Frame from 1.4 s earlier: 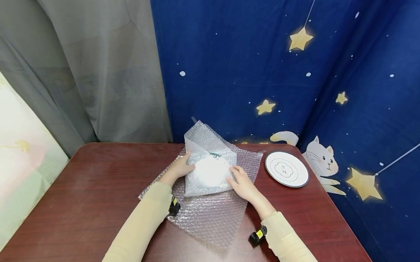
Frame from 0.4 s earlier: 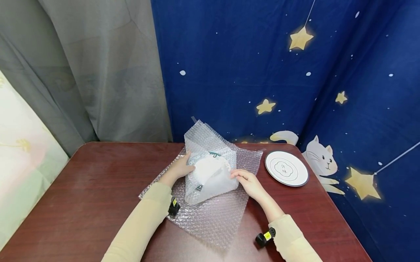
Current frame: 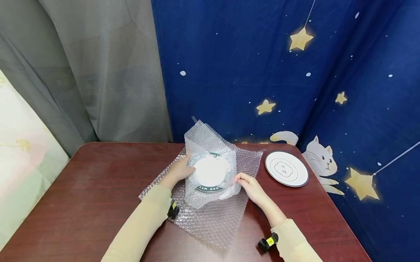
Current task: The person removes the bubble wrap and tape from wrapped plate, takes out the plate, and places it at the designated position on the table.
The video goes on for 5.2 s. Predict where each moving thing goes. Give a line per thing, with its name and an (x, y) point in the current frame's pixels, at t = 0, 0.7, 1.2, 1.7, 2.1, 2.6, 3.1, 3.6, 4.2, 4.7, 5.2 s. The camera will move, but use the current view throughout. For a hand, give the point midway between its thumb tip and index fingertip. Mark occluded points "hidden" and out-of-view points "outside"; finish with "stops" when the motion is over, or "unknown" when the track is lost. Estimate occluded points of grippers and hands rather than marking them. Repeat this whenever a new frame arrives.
left hand: (188, 160) (191, 167) (194, 176) (190, 178) (187, 178) (183, 176) (174, 175) (162, 173) (147, 170) (149, 169) (159, 172)
right hand: (233, 182) (225, 193) (220, 200) (224, 200) (227, 198) (228, 194) (235, 190) (243, 187) (248, 189) stops

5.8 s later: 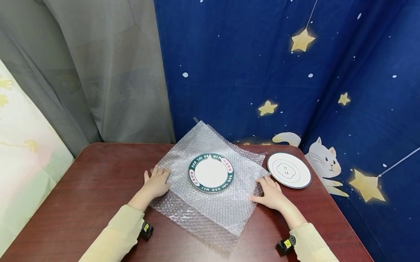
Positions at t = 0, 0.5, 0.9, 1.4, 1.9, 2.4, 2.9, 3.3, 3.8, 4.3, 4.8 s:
right hand: (250, 190) (250, 189) (250, 187) (245, 177) (239, 173) (232, 174) (228, 176) (228, 177) (228, 179) (231, 181) (230, 182)

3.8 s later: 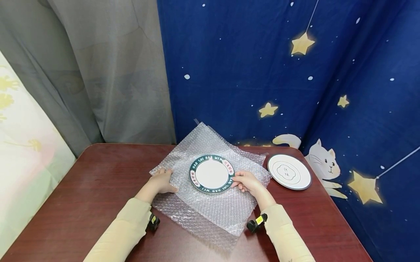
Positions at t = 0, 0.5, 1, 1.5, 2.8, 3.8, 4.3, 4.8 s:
white plate with green lettered rim: (213, 174) (214, 175) (215, 175) (217, 173) (235, 164) (254, 162) (266, 161) (276, 162)
right hand: (228, 180) (231, 182) (231, 183) (235, 182) (250, 178) (266, 178) (276, 177) (285, 178)

